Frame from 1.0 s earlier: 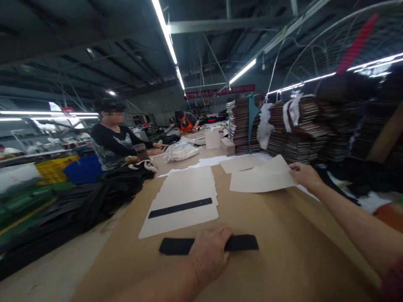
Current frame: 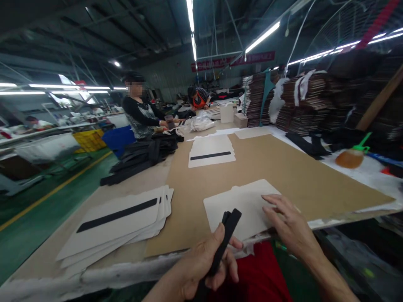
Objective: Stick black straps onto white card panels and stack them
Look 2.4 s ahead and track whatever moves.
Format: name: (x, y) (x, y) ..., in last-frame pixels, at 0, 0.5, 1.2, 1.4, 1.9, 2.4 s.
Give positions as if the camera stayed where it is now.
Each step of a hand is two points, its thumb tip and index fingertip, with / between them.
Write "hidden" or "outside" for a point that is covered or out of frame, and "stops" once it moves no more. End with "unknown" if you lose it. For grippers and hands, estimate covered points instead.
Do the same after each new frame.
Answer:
bunch of black straps: (216, 256) (213, 263) (206, 237) (204, 221) (201, 217) (203, 216)
black strap: hidden (230, 245) (251, 228) (246, 211) (242, 208) (241, 207)
left hand: (224, 223)/(240, 248) (228, 233)/(239, 254) (225, 243)/(224, 244) (218, 221)/(216, 223) (216, 215)/(213, 219) (219, 215)/(213, 221)
right hand: (266, 208)/(261, 199) (251, 234)/(249, 237) (283, 209)/(283, 210) (276, 196)/(275, 196) (271, 192)/(272, 191) (271, 192)/(272, 191)

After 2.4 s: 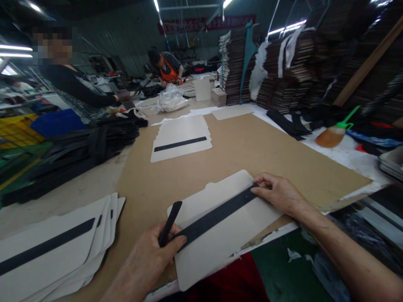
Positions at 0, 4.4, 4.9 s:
bunch of black straps: (162, 241) (175, 247) (173, 241)
left hand: (185, 234)/(180, 240) (179, 241)/(183, 243) (180, 236)/(183, 235)

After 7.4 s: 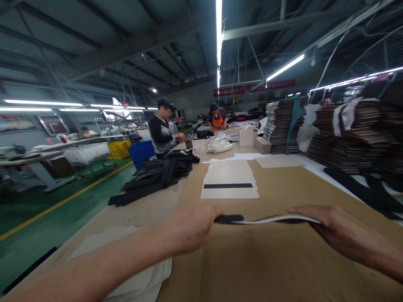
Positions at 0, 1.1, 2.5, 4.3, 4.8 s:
white card panel: (274, 220) (230, 189) stops
white card panel: (279, 162) (279, 162) (275, 160) hidden (275, 292)
bunch of black straps: (217, 220) (218, 204) hidden (238, 217) outside
black strap: (277, 220) (229, 189) stops
left hand: (203, 224)/(221, 225) (232, 211)/(238, 210) unknown

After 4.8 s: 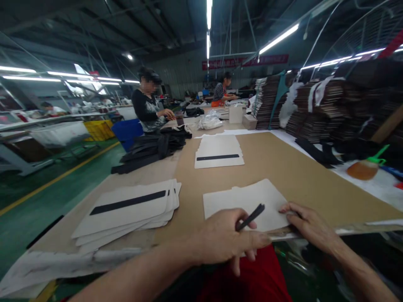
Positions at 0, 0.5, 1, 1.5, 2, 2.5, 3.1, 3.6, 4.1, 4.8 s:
white card panel: (247, 206) (239, 230) (236, 225) (236, 212) (236, 212) (236, 212) (236, 212) (238, 216) (232, 212) (232, 212)
bunch of black straps: (238, 228) (198, 264) (199, 270) (207, 257) (208, 259) (193, 259) (198, 258) (191, 255) (183, 251) (192, 223)
black strap: hidden hidden hidden hidden (221, 247) (244, 238) (243, 232) (246, 243) (240, 229) (232, 208)
left hand: (269, 237)/(257, 230) (213, 230)/(223, 246) (210, 267)/(212, 270) (227, 246)/(226, 267) (227, 243)/(230, 266) (217, 256)/(214, 263) (212, 251)/(207, 260) unknown
right hand: (289, 214)/(282, 214) (272, 211)/(269, 204) (276, 218)/(273, 211) (241, 245)/(233, 228) (238, 247)/(233, 241) (270, 221)/(271, 224) (274, 211)/(272, 214) (279, 222)/(278, 221) (282, 226)/(281, 225) (263, 201)/(263, 205)

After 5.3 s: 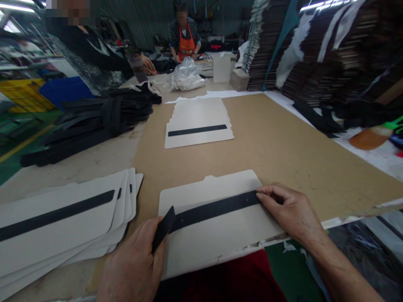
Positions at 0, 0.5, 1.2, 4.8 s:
bunch of black straps: (159, 237) (159, 234) (161, 232) (124, 291)
black strap: (215, 209) (214, 208) (215, 208) (223, 207)
left hand: (158, 233)/(163, 227) (162, 228)/(164, 222) (164, 226)/(164, 222) (166, 228)/(174, 218)

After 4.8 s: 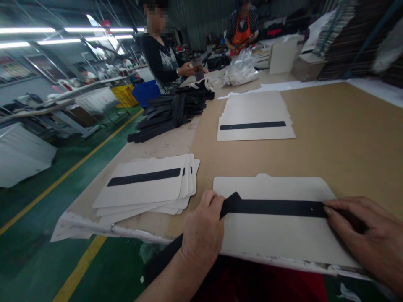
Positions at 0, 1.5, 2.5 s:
white card panel: (280, 218) (322, 210) (250, 129)
bunch of black straps: (186, 243) (230, 203) (198, 146)
black strap: (277, 207) hidden (247, 131)
left hand: (217, 209)/(224, 203) (211, 216)/(226, 212) (215, 143)/(223, 137)

